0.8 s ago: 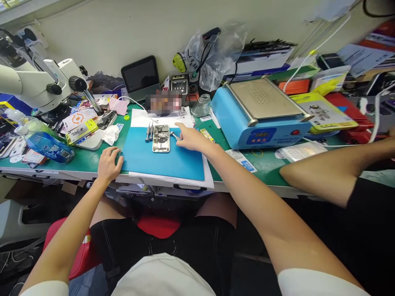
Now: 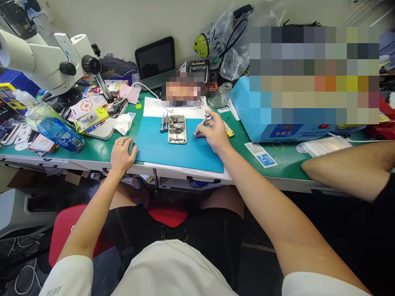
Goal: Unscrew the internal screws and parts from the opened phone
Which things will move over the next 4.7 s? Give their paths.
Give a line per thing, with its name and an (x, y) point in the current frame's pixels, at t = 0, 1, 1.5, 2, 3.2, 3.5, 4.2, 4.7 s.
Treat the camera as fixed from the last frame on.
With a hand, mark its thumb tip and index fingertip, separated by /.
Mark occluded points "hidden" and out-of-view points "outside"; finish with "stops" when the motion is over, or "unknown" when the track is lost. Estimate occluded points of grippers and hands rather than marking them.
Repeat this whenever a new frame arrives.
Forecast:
gray precision screwdriver: (202, 126) (206, 129) (207, 129) (208, 129) (204, 132) (204, 133) (203, 133) (202, 139)
left hand: (136, 147)/(134, 142) (177, 136)/(172, 141) (173, 137)/(170, 141) (176, 138)/(168, 143) (176, 136)/(168, 143) (176, 136)/(168, 143) (176, 136)/(168, 143) (177, 138)/(171, 142)
right hand: (197, 128)/(204, 112) (192, 120)/(198, 95) unknown

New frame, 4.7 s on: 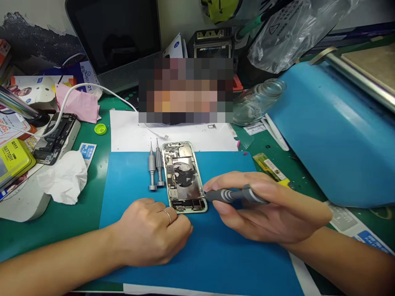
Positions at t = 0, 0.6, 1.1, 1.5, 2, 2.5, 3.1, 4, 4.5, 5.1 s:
gray precision screwdriver: (228, 200) (223, 208) (218, 207) (242, 189) (229, 197) (261, 175) (248, 184) (230, 205) (237, 211) (236, 211)
left hand: (189, 225)/(175, 230) (183, 223)/(188, 204) (186, 225)/(188, 204) (185, 226)/(186, 205) (183, 233)/(180, 203) (182, 231)/(178, 199) (184, 232)/(177, 200) (183, 232)/(178, 202) (181, 232)/(177, 202) (182, 232)/(187, 204)

